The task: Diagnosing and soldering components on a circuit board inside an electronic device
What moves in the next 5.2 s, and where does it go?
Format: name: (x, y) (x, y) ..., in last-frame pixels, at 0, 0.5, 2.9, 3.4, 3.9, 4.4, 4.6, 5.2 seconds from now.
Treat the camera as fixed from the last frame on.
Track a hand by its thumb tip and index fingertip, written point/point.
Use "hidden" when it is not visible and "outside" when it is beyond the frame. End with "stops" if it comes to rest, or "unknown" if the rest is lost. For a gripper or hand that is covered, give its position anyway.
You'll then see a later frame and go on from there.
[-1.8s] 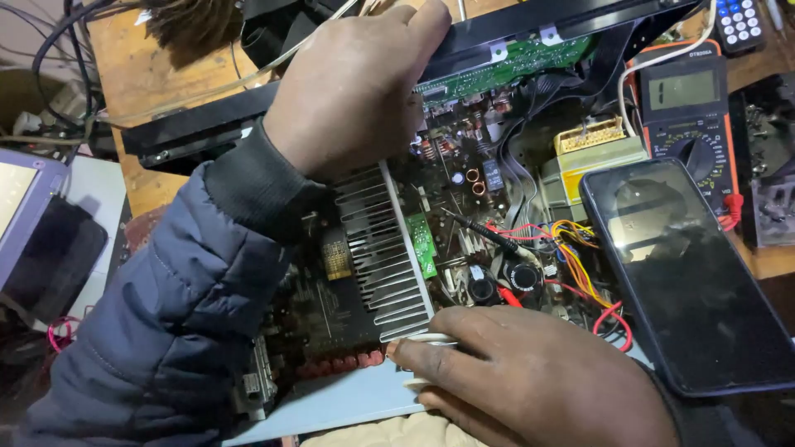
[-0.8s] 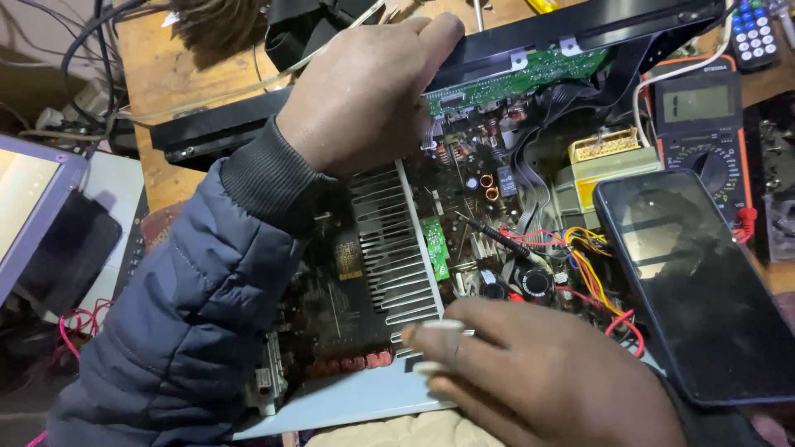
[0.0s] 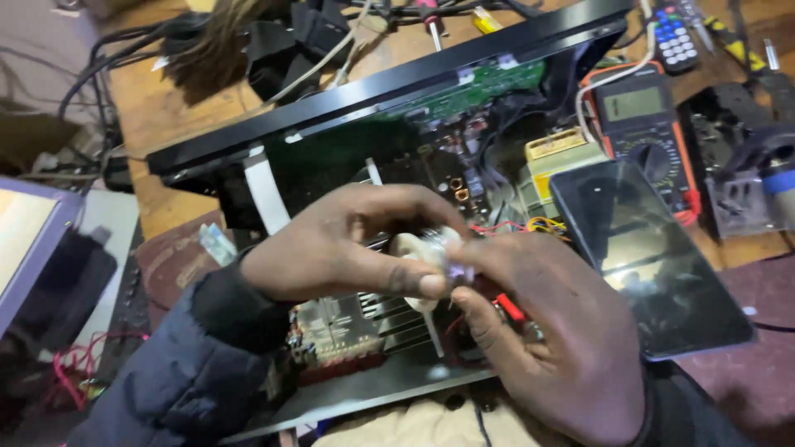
blue and grey soldering iron: (783, 186) hidden hidden (678, 159) (665, 144) (650, 125) (626, 127) (626, 132)
white solder wire spool: (422, 264) (402, 294) hidden hidden hidden hidden hidden hidden
left hand: (438, 284)/(473, 239) (433, 293)/(471, 275) (455, 132)/(437, 148) (453, 135)/(463, 137) (447, 149)/(500, 116) (442, 164)/(517, 98) (441, 161)/(514, 101) (460, 127)/(450, 135)
right hand: (462, 294)/(451, 249) (485, 290)/(462, 268) unknown

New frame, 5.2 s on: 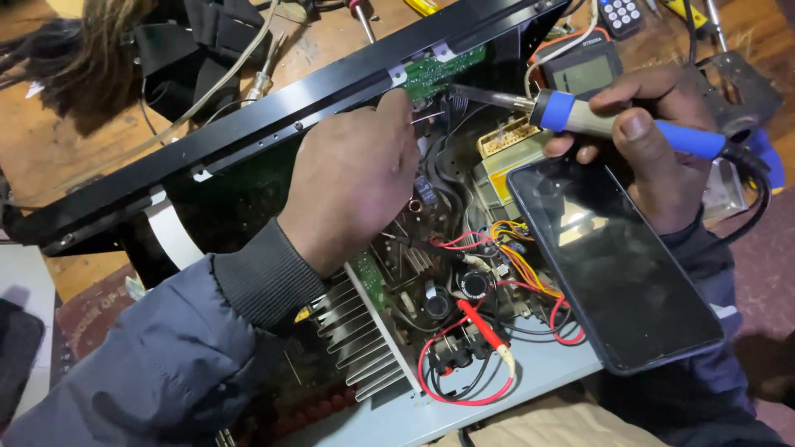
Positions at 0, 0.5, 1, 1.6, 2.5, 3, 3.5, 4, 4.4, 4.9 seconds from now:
blue and grey soldering iron: (584, 118) (585, 110) (578, 110) (579, 106) (569, 107) stops
left hand: (403, 132)/(392, 142) (390, 126)/(397, 151) (385, 131)/(398, 145) (382, 130)/(396, 140) (390, 124)/(397, 136) (383, 133)/(396, 140) (380, 134)/(398, 150) (384, 130)/(398, 153) (375, 134)/(398, 142) (384, 127)/(398, 147)
right hand: (623, 114)/(606, 102) (620, 110)/(607, 93) (611, 109)/(602, 93) (614, 104)/(604, 85) (603, 102)/(589, 88) (608, 104)/(599, 86) (605, 99)/(597, 87) stops

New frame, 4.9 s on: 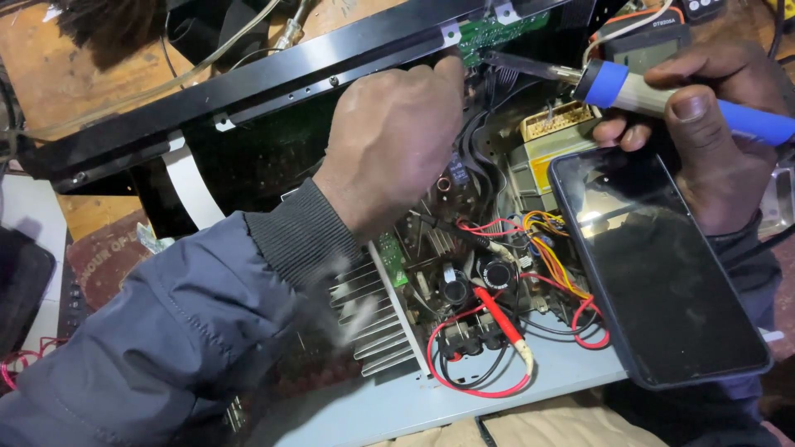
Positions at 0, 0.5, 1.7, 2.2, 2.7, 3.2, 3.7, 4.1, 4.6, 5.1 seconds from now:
left hand: (422, 95)/(434, 119) (415, 102)/(434, 115) (415, 114)/(433, 117) (414, 111)/(432, 111) (416, 108)/(432, 123) (416, 107)/(432, 116) (419, 104)/(436, 113) (424, 104)/(433, 122) (419, 100)/(435, 122) (415, 113)/(432, 119)

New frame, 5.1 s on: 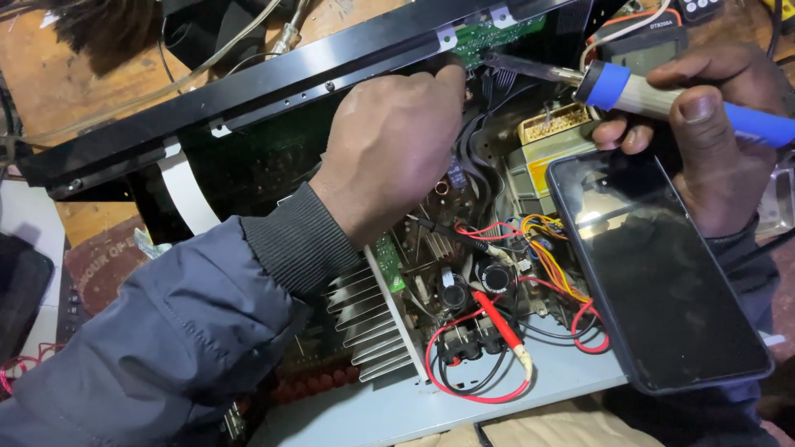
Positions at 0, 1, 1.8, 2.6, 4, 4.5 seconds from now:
right hand: (687, 93)/(668, 75) (689, 88)/(668, 74) (682, 87)/(669, 75) (682, 93)/(663, 76) (676, 90)/(664, 79) (668, 93)/(656, 73)

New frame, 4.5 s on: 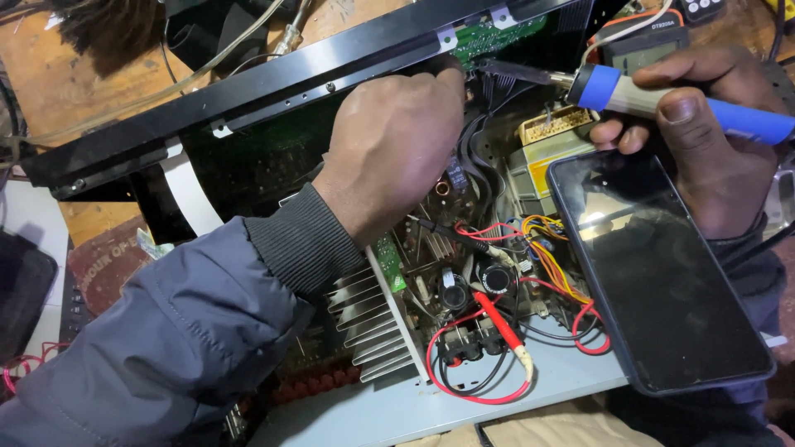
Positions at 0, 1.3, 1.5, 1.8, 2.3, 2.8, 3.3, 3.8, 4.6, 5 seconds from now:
left hand: (418, 109)/(428, 126) (420, 103)/(431, 124) (425, 104)/(435, 125) (422, 109)/(435, 121) (429, 120)/(433, 126) (421, 124)/(428, 131) (424, 124)/(429, 128) (419, 121)/(434, 128) (438, 111)/(431, 128) (437, 101)/(430, 123)

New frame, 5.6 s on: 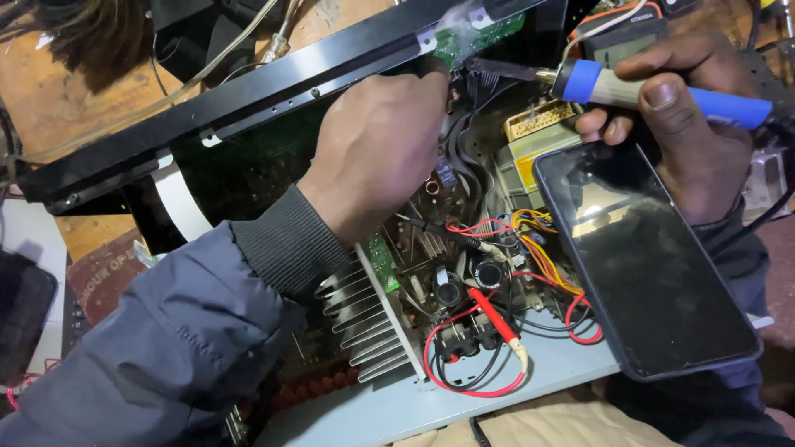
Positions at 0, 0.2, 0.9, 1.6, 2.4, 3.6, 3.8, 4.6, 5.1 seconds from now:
blue and grey soldering iron: (609, 88) (609, 88) (611, 89) (613, 87) (615, 86) (627, 82) stops
right hand: (651, 81)/(634, 70) (652, 81)/(636, 68) (656, 80)/(635, 67) (660, 77)/(636, 67) (664, 74)/(638, 67) (686, 70)/(659, 61) (683, 74)/(657, 60) (684, 77)/(657, 62) (691, 74)/(655, 62)

